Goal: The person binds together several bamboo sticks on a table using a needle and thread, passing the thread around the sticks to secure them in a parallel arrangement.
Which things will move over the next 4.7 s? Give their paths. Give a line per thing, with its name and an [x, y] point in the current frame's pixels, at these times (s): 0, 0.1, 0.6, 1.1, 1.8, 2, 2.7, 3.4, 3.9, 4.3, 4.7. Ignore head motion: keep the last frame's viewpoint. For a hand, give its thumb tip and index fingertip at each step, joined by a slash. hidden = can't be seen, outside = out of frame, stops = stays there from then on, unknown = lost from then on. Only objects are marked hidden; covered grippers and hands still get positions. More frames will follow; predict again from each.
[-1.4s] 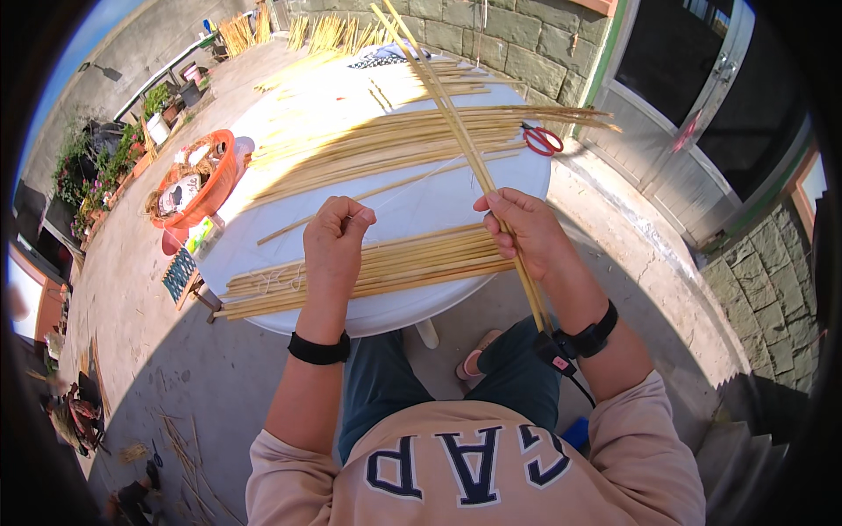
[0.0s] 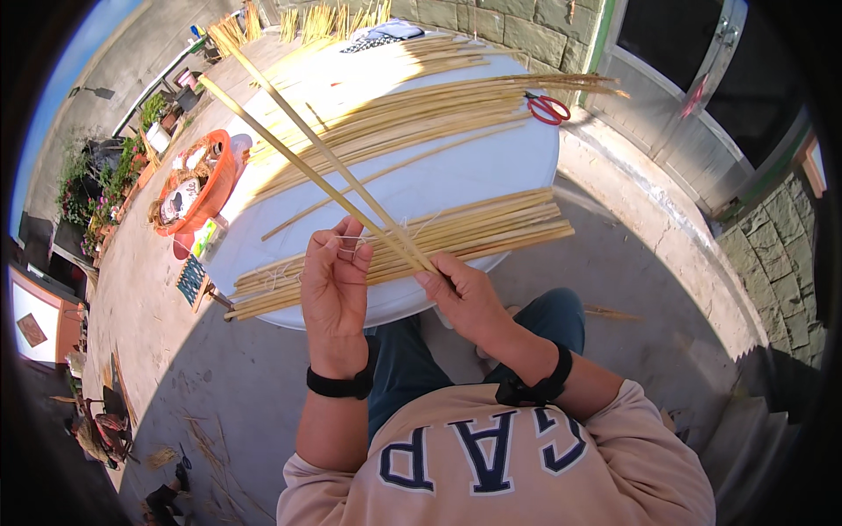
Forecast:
pair of bamboo sticks: [366, 214] [367, 224] [351, 244] [355, 258] [344, 263] [346, 268] [345, 278] [327, 278] [336, 249] [338, 251] [342, 254]
white thread with needle: [358, 241] [372, 240] [390, 255] [401, 268] [418, 258] [439, 270] [442, 235] [393, 274] [396, 250] [394, 249] [405, 234]
left hand: [334, 240]/[336, 238] [334, 237]/[336, 233] [387, 261]/[386, 256] [390, 271]/[398, 272] [384, 273]/[395, 270] [384, 275]/[393, 269] [379, 283]/[393, 278] [364, 277]/[376, 269] [386, 252]/[404, 253] [383, 242]/[404, 254] [374, 234]/[412, 263]
right hand: [421, 275]/[421, 275] [420, 278]/[422, 272] [418, 297]/[418, 276] [432, 267]/[434, 239] [474, 248]/[467, 250] [502, 259]/[497, 261] [528, 181]/[527, 194] [457, 241]/[449, 211] [405, 239]/[408, 239] [408, 228]/[411, 225] [419, 211]/[432, 211]

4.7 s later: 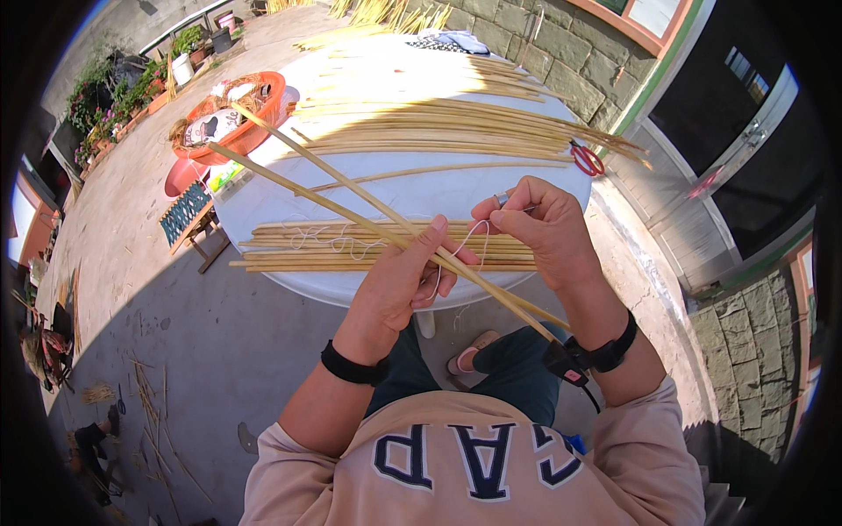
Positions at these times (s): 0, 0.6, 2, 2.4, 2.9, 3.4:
pair of bamboo sticks: [403, 231] [398, 238] [389, 246] [391, 251] [397, 200] [398, 181]
white thread with needle: [474, 230] [467, 234] [467, 233] [464, 241] [481, 197] [538, 102]
left hand: [443, 221]/[468, 259] [459, 238]/[466, 234] [463, 257]/[464, 254] [459, 270]/[454, 266] [470, 219]/[478, 221] [430, 180]/[437, 184]
right hand: [495, 212]/[506, 216] [471, 221]/[474, 218] [491, 194]/[491, 195] [476, 202]/[482, 203] [501, 114]/[503, 124] outside

